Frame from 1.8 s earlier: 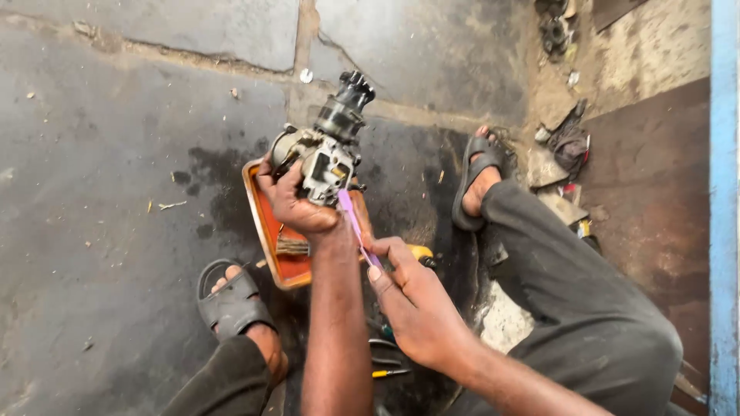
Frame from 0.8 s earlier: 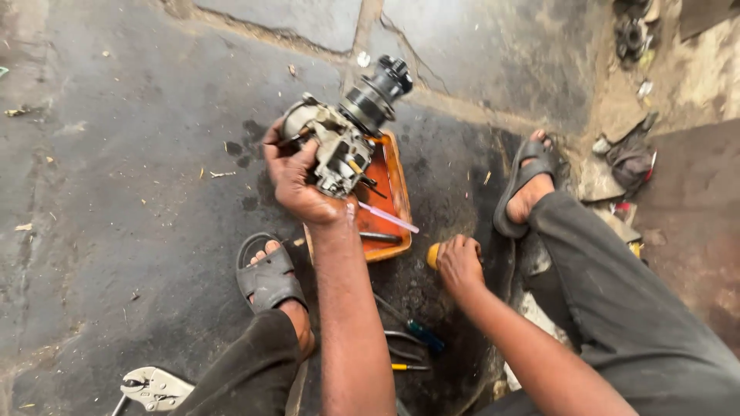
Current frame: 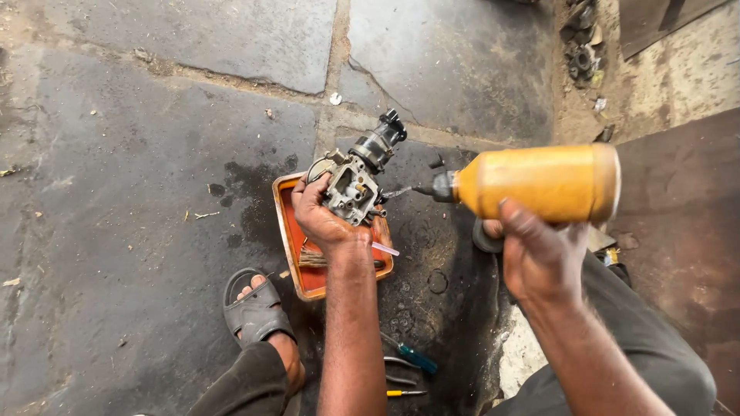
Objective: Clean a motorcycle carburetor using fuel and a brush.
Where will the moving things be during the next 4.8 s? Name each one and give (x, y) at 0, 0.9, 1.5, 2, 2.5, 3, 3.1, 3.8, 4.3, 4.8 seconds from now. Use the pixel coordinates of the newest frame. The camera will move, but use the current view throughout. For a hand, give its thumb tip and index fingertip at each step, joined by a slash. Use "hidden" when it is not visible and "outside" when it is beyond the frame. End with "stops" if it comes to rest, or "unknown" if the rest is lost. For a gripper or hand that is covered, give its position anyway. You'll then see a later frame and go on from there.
metal carburetor with black intake: (356, 173) (382, 180) (394, 176) (397, 179) (408, 171) (355, 164) (353, 166) (372, 177) (347, 172) (348, 185)
yellow squeeze bottle with black nozzle: (532, 185) (578, 223) (631, 277) outside outside hidden hidden outside outside outside
left hand: (324, 178)/(312, 167) (351, 180)/(341, 164) (358, 176)/(347, 153) (383, 195)/(353, 154) (393, 196)/(356, 162) (329, 193)/(285, 157) (325, 193)/(283, 156) (346, 201)/(304, 161) (321, 203)/(298, 185) (311, 207)/(298, 188)
right hand: (517, 202)/(535, 159) (512, 250)/(556, 193) (492, 282)/(541, 196) (579, 280)/(613, 181) (587, 267)/(602, 201) (558, 298)/(558, 206) (546, 305)/(559, 206) (571, 319)/(601, 193) (603, 287)/(605, 199) (517, 322)/(557, 215)

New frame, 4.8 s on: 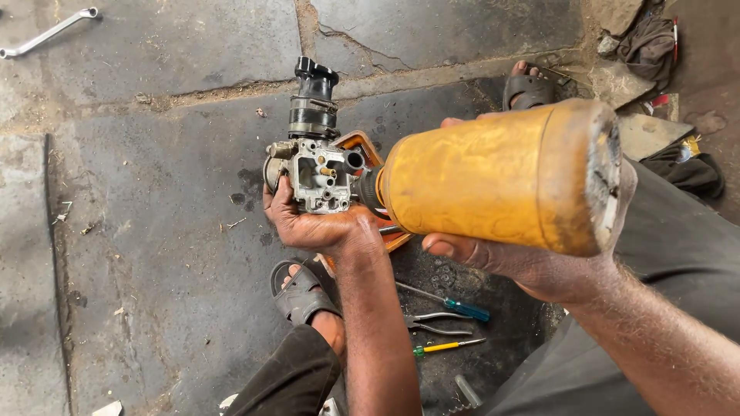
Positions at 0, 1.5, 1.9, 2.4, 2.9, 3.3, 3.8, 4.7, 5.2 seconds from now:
metal carburetor with black intake: (312, 154) (323, 157) (328, 154) (332, 151) (334, 151) (334, 152) (336, 151) (337, 151) (342, 147)
yellow squeeze bottle with black nozzle: (495, 179) (424, 179) (448, 158) (467, 185) (459, 192) (492, 199) (476, 205) (502, 211) (550, 165)
left hand: (279, 185)/(269, 171) (293, 185)/(292, 170) (302, 181)/(307, 161) (299, 182)/(306, 162) (299, 182)/(309, 160) (298, 181)/(307, 161) (300, 181)/(308, 162) (303, 179)/(298, 159) (319, 172)/(278, 146)
right hand: (442, 253)/(481, 124) (396, 236)/(418, 145) (413, 213)/(445, 128) (417, 231)/(517, 139) (413, 232)/(508, 151) (427, 251)/(537, 136) (408, 249)/(474, 144) (434, 268)/(473, 148) (474, 256)/(513, 131)

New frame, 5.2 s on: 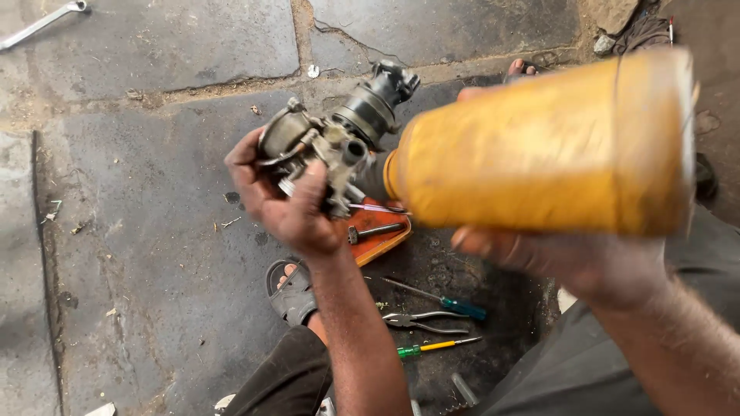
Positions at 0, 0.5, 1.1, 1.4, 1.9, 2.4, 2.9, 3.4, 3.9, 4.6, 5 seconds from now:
metal carburetor with black intake: (330, 141) (290, 154) (314, 147) (290, 163) (364, 154) (372, 161) (352, 151) (328, 169) (323, 166) (328, 168) (327, 172)
yellow squeeze bottle with black nozzle: (538, 156) (628, 122) hidden (644, 99) (491, 118) (505, 120) (452, 166) (399, 297) (424, 322) (413, 380) (393, 353)
left hand: (306, 167)/(264, 141) (275, 196)/(218, 174) (290, 185)/(218, 154) (267, 196)/(170, 132) (280, 134)/(280, 73) (323, 163)/(315, 118) (326, 145)/(327, 133) (305, 154)/(310, 146) (298, 153)/(304, 147) (302, 155)/(311, 144) (302, 159)/(310, 147)
right hand: (462, 251)/(499, 121) (492, 234)/(532, 79) (498, 286)/(514, 116) (592, 63)/(549, 23) (515, 40)/(451, 34) (515, 55)/(459, 30) (483, 118)/(455, 66) (443, 237)/(510, 140) (435, 280)/(497, 168) (429, 301)/(484, 198) (422, 282)/(477, 169)

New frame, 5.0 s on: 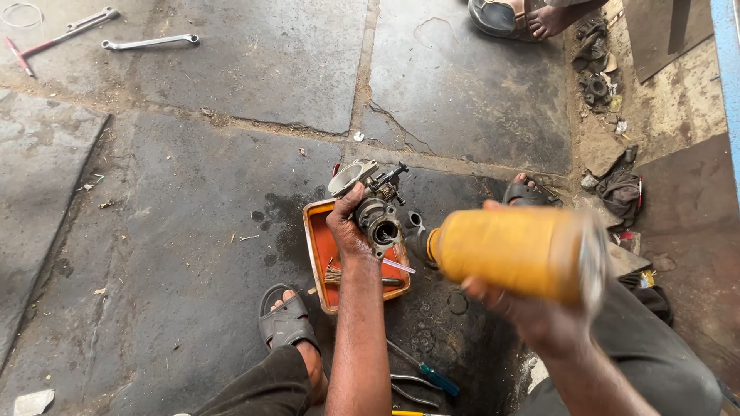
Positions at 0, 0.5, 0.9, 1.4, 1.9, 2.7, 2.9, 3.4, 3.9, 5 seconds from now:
metal carburetor with black intake: (370, 203) (348, 197) (345, 195) (341, 195) (344, 175) (377, 185) (378, 186) (368, 194) (367, 200) (362, 200)
pink toothbrush: (395, 265) (395, 265) (402, 262) (414, 259) (429, 254) (427, 289) (407, 272) (384, 293) (429, 294) (411, 284)
yellow squeeze bottle with black nozzle: (515, 252) (455, 291) (443, 307) (443, 307) (443, 307) (443, 307) (443, 307) (443, 307) (443, 307) hidden
left hand: (357, 186)/(361, 181) (338, 183)/(334, 158) (337, 186)/(325, 158) (334, 188)/(321, 163) (338, 161)/(323, 146) (370, 174)/(348, 152) (371, 178)/(350, 158) (365, 186)/(350, 168) (359, 187)/(358, 178) (361, 191)/(350, 173)
right hand: (471, 277)/(525, 207) (444, 298)/(461, 294) (397, 271)/(402, 268) (381, 262)/(389, 256) (451, 276)/(454, 262) (446, 305)/(449, 279) (423, 285)/(434, 274) (409, 328)/(405, 300) (470, 343)/(465, 310) (427, 336)/(431, 326)

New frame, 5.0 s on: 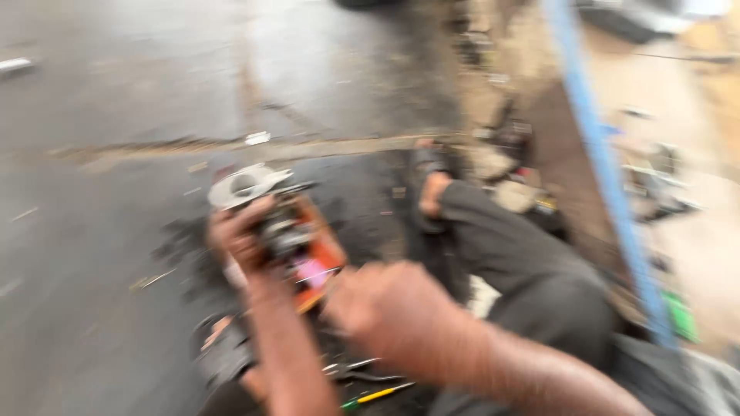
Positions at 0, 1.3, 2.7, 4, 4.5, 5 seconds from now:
metal carburetor with black intake: (268, 211) (246, 228) (284, 203) (289, 197) (291, 209) (286, 201)
pink toothbrush: (314, 274) (305, 275) (311, 245) (314, 260) (333, 234) (328, 237)
left hand: (264, 203)/(248, 188) (241, 218)/(232, 199) (263, 199)/(286, 181) (282, 193)/(301, 194) (290, 198)/(312, 190) (291, 198)/(309, 197)
right hand: (351, 321)/(351, 310) (341, 297)/(341, 293) (332, 268)/(321, 246) (340, 296)/(331, 270) (347, 259)/(337, 236) (351, 263)/(336, 243)

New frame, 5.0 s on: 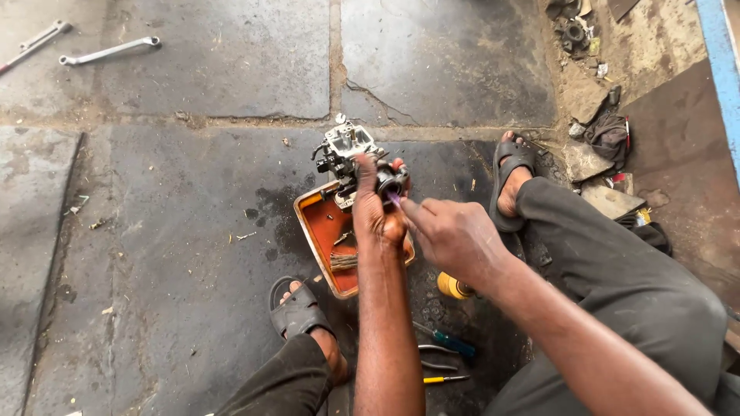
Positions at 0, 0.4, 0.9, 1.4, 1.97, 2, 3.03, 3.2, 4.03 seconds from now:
metal carburetor with black intake: (358, 165) (364, 172) (361, 166) (362, 168) (353, 172) (350, 170) (351, 180) (345, 182) (328, 179)
pink toothbrush: (398, 202) (406, 224) (396, 227) (387, 225) (384, 227) (383, 225) (372, 224) (369, 220) (387, 207)
left hand: (363, 162)/(380, 163) (364, 161)/(385, 165) (366, 165)/(386, 166) (353, 169)/(378, 173) (347, 166)/(370, 172) (344, 167)/(370, 172) (348, 174)/(367, 179) (350, 175)/(363, 180) (348, 169)/(353, 173)
right hand: (418, 231)/(405, 209) (428, 250)/(414, 222) (429, 271)/(410, 229) (407, 267)/(404, 235) (398, 261)/(401, 236) (398, 268)/(400, 243) (386, 238)/(379, 220) (378, 246)/(385, 237) (392, 214)/(386, 200)

